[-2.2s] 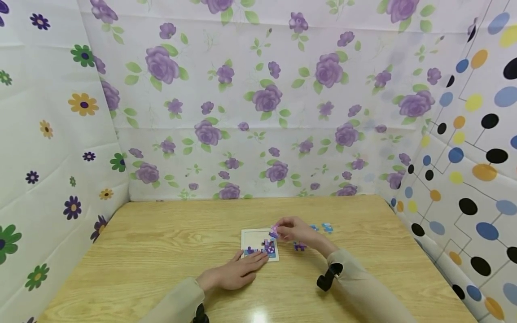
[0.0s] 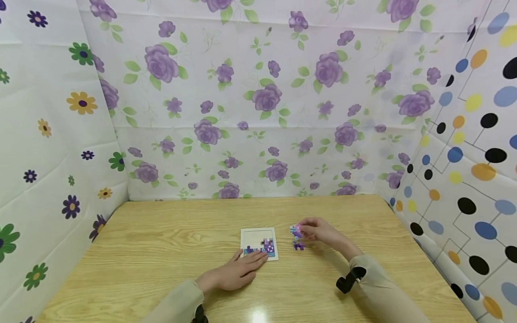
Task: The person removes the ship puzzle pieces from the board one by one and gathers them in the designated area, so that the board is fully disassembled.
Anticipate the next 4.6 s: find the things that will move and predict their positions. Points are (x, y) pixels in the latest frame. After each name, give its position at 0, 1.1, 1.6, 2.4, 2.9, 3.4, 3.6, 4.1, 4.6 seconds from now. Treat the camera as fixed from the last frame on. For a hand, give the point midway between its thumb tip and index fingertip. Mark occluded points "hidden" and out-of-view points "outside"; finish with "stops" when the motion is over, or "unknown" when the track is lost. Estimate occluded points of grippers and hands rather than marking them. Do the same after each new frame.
pink and purple puzzle piece: (297, 231) (311, 238) (314, 242) stops
right hand: (295, 225) (306, 230) (310, 235) (310, 235) (311, 234) (312, 234) (312, 234) (308, 229) (301, 227)

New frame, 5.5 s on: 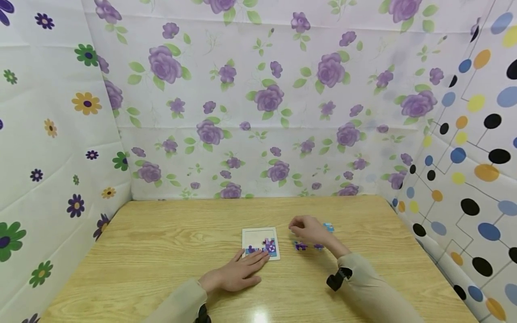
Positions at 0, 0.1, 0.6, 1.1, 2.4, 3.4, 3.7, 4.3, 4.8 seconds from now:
purple and white puzzle piece: (270, 241) (270, 241) (270, 241) (270, 241) (270, 242) (270, 240) (271, 240) (278, 237) (284, 236)
right hand: (286, 226) (284, 226) (277, 229) (271, 233) (265, 241) (265, 235) (267, 234) (275, 230) (280, 230)

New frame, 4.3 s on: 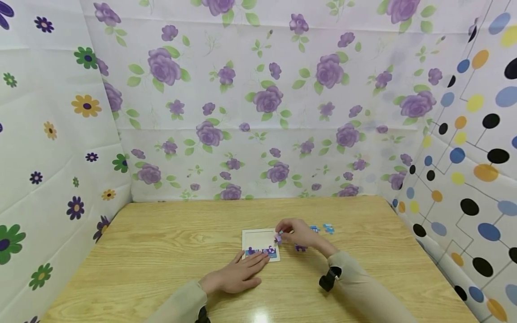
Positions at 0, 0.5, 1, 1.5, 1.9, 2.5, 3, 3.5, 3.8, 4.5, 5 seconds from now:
purple and white puzzle piece: (278, 238) (284, 237) (289, 237) (298, 233) (310, 235) (321, 235) (334, 240) (335, 242) stops
right hand: (275, 231) (280, 231) (285, 230) (295, 227) (305, 227) (318, 228) (330, 234) (333, 238) (334, 238) (305, 227) (271, 231)

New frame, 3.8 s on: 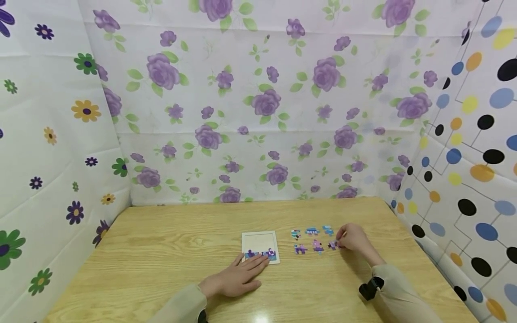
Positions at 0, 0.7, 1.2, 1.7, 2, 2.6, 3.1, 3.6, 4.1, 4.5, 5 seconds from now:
blue corner puzzle piece with purple tab: (250, 254) (250, 254) (250, 254) (250, 254) (250, 256) (250, 251) (260, 245) (272, 246) (282, 249) (290, 254) (301, 260)
right hand: (334, 240) (304, 228) (270, 233) (251, 243) (248, 247) (248, 242) (256, 235) (268, 237) (277, 241) (284, 244) (294, 250)

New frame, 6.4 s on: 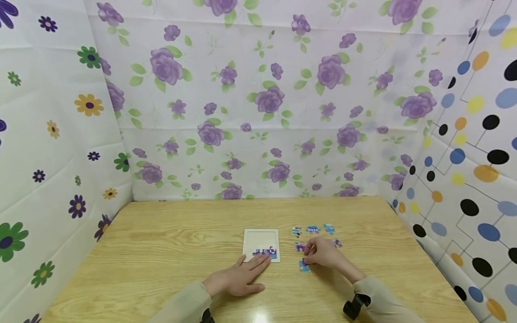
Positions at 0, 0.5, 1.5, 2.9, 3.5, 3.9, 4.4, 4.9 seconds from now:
blue and purple edge puzzle piece: (260, 252) (260, 252) (260, 252) (260, 253) (263, 247) (272, 240) (284, 241) (294, 244)
right hand: (300, 255) (295, 250) (265, 243) (258, 247) (260, 243) (270, 238) (281, 237) (291, 242)

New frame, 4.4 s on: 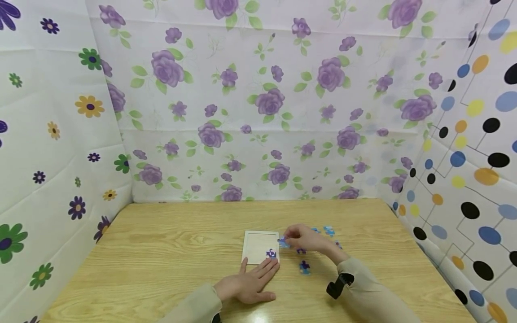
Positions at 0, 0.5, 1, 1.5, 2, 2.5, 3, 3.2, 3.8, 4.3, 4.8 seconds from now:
blue and purple edge puzzle piece: (284, 243) (294, 246) (302, 250) (309, 254) (319, 262) (320, 269) (326, 266) stops
right hand: (281, 239) (291, 244) (299, 247) (306, 249) (314, 255) (316, 261) (322, 262) (322, 263) (306, 245) (284, 243) (267, 246)

